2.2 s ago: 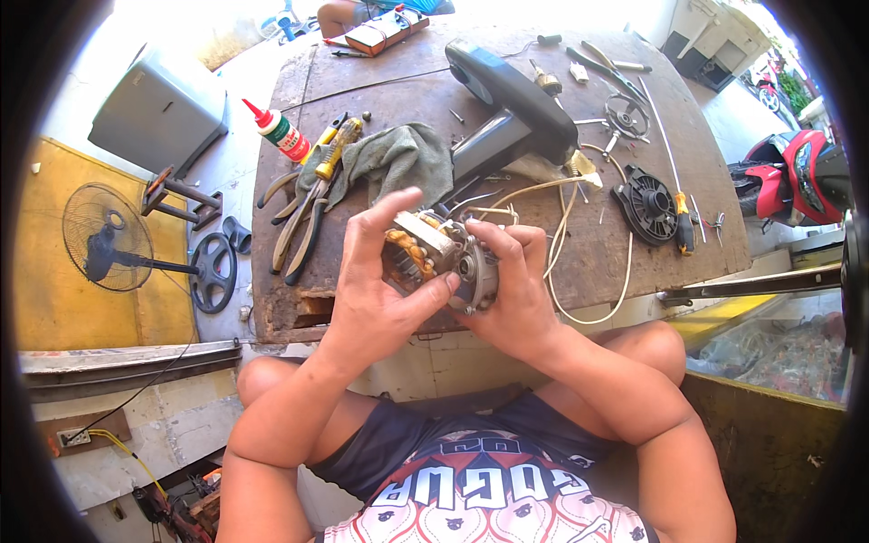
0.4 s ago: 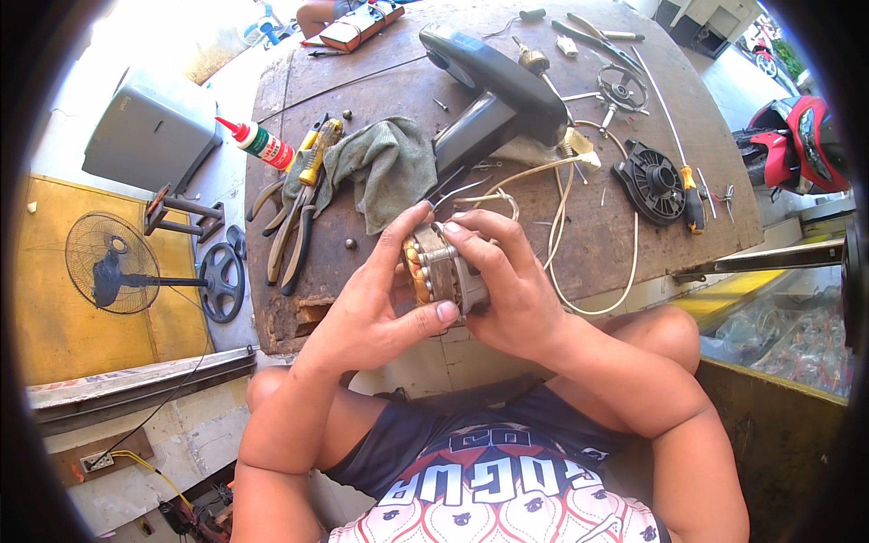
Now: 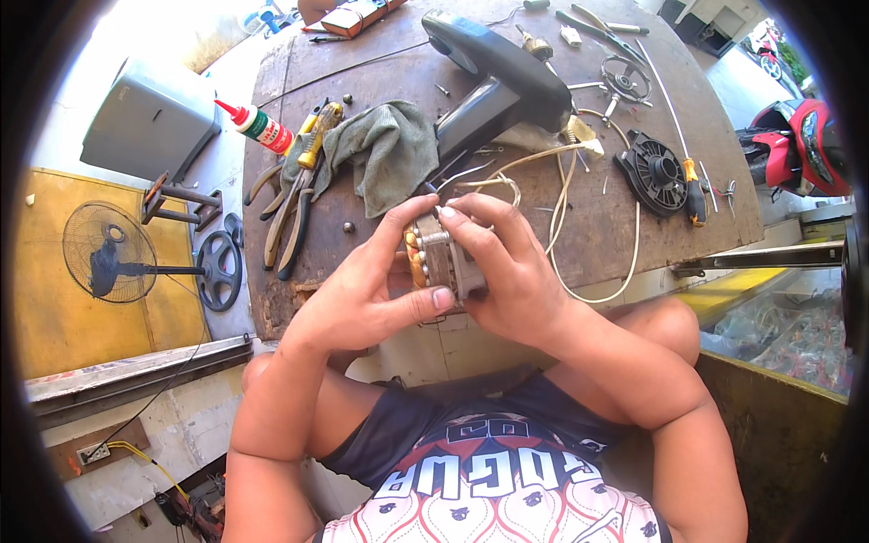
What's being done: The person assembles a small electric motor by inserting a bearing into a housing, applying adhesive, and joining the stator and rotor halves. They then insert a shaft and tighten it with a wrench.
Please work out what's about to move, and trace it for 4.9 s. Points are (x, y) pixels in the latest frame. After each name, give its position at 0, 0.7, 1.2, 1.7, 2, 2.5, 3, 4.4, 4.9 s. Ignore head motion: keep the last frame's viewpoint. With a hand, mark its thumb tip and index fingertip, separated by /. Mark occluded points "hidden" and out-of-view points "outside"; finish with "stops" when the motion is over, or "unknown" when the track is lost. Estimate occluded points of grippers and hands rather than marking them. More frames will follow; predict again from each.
copper-wound motor stator: (430, 261) (456, 217) (492, 245) (482, 258) (489, 262) (490, 270) (480, 263) (480, 250) (491, 260)
silver motor end housing: (464, 265) (492, 223) (478, 240) (474, 253) (476, 260) (477, 267) (472, 259) hidden (478, 261)
left hand: (453, 299)/(432, 200) (493, 269)/(440, 167) (420, 261)/(440, 216) (402, 224)/(411, 206) (415, 237)/(417, 227) (423, 266)/(428, 242) (412, 249)/(417, 233) (455, 271)/(455, 251) (427, 263)/(444, 217)
right hand: (467, 283)/(442, 215) (441, 293)/(463, 170) (468, 317)/(489, 182) (465, 328)/(481, 196) (476, 342)/(481, 200) (484, 354)/(476, 206) (472, 343)/(472, 205) (460, 312)/(469, 203) (481, 333)/(478, 190)

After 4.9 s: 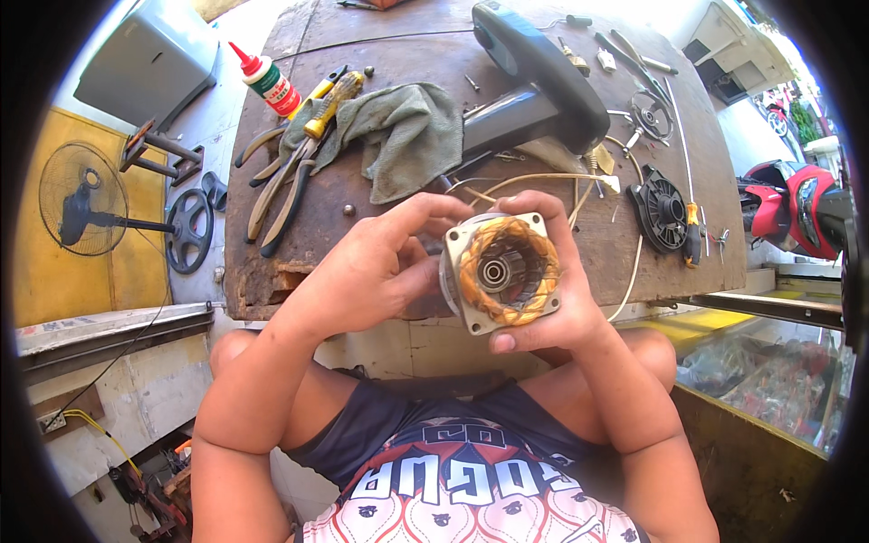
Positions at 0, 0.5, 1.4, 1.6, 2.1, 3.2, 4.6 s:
copper-wound motor stator: (505, 273) (497, 271) (479, 253) (467, 269) (431, 265) (431, 255) (428, 232)
silver motor end housing: (492, 271) (492, 269) (479, 249) (475, 257) (465, 254) (465, 247) (466, 238)
cream power cord with plug: (577, 204) (577, 204) (577, 204) (577, 204) (577, 204) (573, 180) (589, 221)
left hand: (432, 263)/(458, 218) (423, 242)/(435, 227) (456, 289)/(453, 181) (469, 323)/(474, 194) (414, 300)/(428, 220) (426, 285)/(426, 202) (440, 283)/(425, 177)
right hand: (489, 348)/(504, 198) (481, 350)/(494, 210) (458, 316)/(486, 201) (452, 317)/(482, 196) (465, 314)/(504, 168) (515, 250)/(520, 213) (441, 290)/(453, 188)

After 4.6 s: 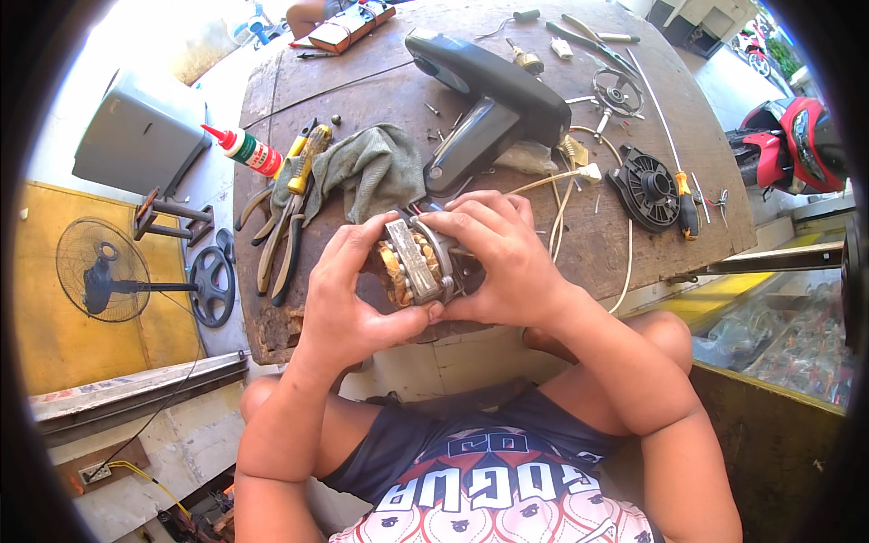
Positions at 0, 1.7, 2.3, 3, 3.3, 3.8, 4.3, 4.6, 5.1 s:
copper-wound motor stator: (410, 262) (401, 270) (402, 266) (394, 273) (400, 272) (399, 269) (406, 267) (418, 259) (418, 253)
silver motor end housing: (447, 261) (432, 272) (436, 267) (431, 272) (436, 271) (436, 271) (439, 271) (449, 262) (443, 253)
left hand: (429, 307)/(396, 213) (412, 320)/(396, 214) (413, 318)/(404, 210) (404, 324)/(399, 218) (412, 325)/(404, 216) (410, 321)/(404, 215) (419, 320)/(410, 214) (432, 309)/(416, 209) (458, 290)/(415, 197)
right hand: (436, 313)/(424, 217) (427, 326)/(417, 226) (425, 316)/(421, 223) (434, 321)/(417, 232) (432, 320)/(416, 228) (433, 324)/(420, 230) (428, 323)/(427, 229) (427, 320)/(436, 222) (428, 293)/(441, 213)

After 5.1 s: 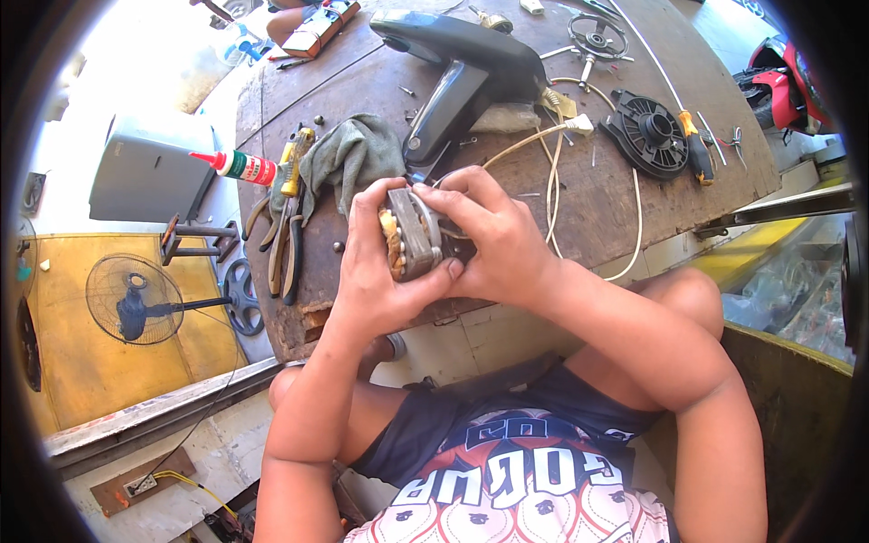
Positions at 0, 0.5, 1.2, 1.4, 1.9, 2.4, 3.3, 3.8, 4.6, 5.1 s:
copper-wound motor stator: (406, 235) (425, 243) (473, 236) (471, 248) (469, 267) (467, 273) (486, 290) (514, 304) (503, 301) (460, 273)
silver motor end housing: (432, 231) (448, 240) (464, 231) (461, 243) (457, 261) (454, 264) (447, 281) (488, 281) (483, 282) (450, 262)
small gray wired capacitor: hidden hidden hidden hidden hidden (382, 205) (377, 214) (369, 230) (356, 238) (341, 218)
left hand: (453, 267)/(396, 179) (443, 273)/(396, 189) (472, 306)/(416, 176) (414, 286)/(416, 198) (394, 243)/(401, 228) (394, 237)/(398, 223) (412, 272)/(415, 260) (431, 284)/(424, 270) (424, 290)/(422, 282) (398, 280)/(402, 247)
right hand: (424, 274)/(422, 191) (497, 256)/(514, 212) (500, 165)/(458, 182) (496, 173)/(448, 200) (479, 191)/(443, 196) (469, 201)/(434, 199) (478, 227)/(431, 205) (525, 247)/(435, 207) (531, 249)/(442, 218) (447, 193)/(431, 210)

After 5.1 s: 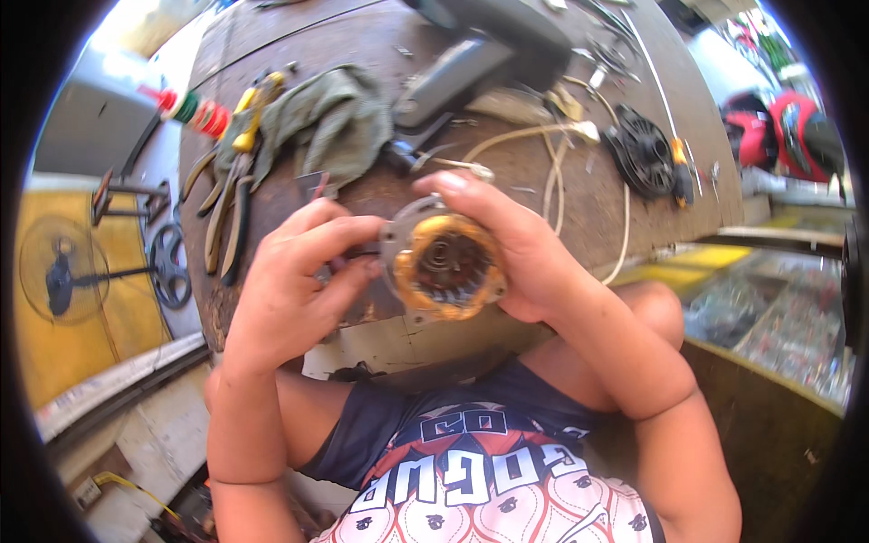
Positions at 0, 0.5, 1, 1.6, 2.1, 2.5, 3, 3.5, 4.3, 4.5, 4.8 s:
copper-wound motor stator: (445, 266) (425, 260) (421, 257) (415, 261) (437, 244) (427, 239) (410, 257) (328, 227) (387, 204) (396, 199) (357, 214)
silver motor end housing: (434, 252) (431, 249) (429, 248) (426, 250) (437, 239) (425, 232) (415, 239) (383, 206) (395, 187) (390, 186) (363, 201)
small gray wired capacitor: (312, 186) (308, 171) (304, 167) (319, 172) (333, 177) (345, 182) stops
left hand: (368, 267)/(379, 229) (349, 243)/(360, 216) (346, 237)/(365, 208) (341, 236)/(360, 210) (449, 299)/(434, 173) (441, 284)/(416, 172) (421, 291)/(393, 180) (376, 255)/(300, 154) (407, 231)/(367, 123) (408, 232)/(365, 124) (384, 246)/(331, 138)
right hand: (449, 174)/(415, 189) (436, 163)/(402, 203) (437, 165)/(404, 202) (434, 168)/(401, 200) (456, 160)/(419, 177) (473, 162)/(424, 171) (460, 180)/(452, 147) (429, 181)/(424, 172) (451, 172)/(427, 179) (447, 173)/(425, 182) (428, 183)/(426, 165)

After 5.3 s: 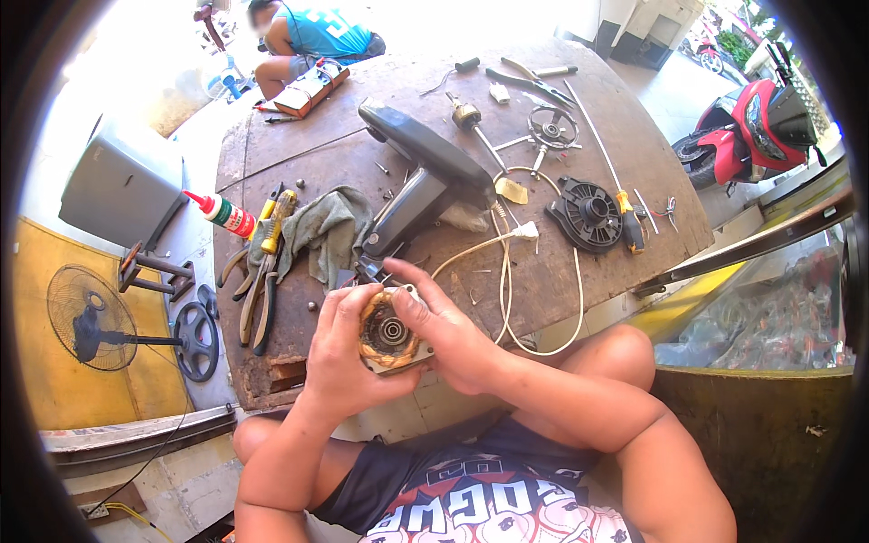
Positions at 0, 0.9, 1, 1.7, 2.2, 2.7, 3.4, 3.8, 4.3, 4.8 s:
copper-wound motor stator: (391, 333) (381, 337) (386, 334) (414, 322) (416, 321) (415, 321) (411, 327) (409, 329) (409, 328) (415, 323)
silver motor end housing: (392, 330) (390, 330) (393, 328) (410, 322) stops
rotor with steel shaft: (466, 115) (464, 133) (465, 117) (329, 272) (318, 260) stops
red-nozzled squeeze bottle: (227, 214) (227, 214) (227, 214) (227, 214) (227, 214) (247, 231) (257, 237) (256, 235) (257, 238) (201, 221)
left hand: (409, 364)/(377, 286) (471, 130)/(454, 118) (473, 109)/(459, 97) (341, 281)/(342, 247) (221, 225)/(191, 221) (246, 247)/(243, 214) (240, 250)/(251, 218) (241, 247)/(252, 216) (240, 249)/(246, 216) (214, 218)/(198, 214)
right hand: (399, 291)/(385, 270) (382, 303)/(365, 295) (387, 299)/(368, 292) (417, 281)/(394, 277) (422, 281)/(398, 276) (422, 280)/(398, 279) (415, 287)/(392, 284) (413, 289)/(391, 285) (414, 289)/(391, 285) (421, 278)/(398, 274)

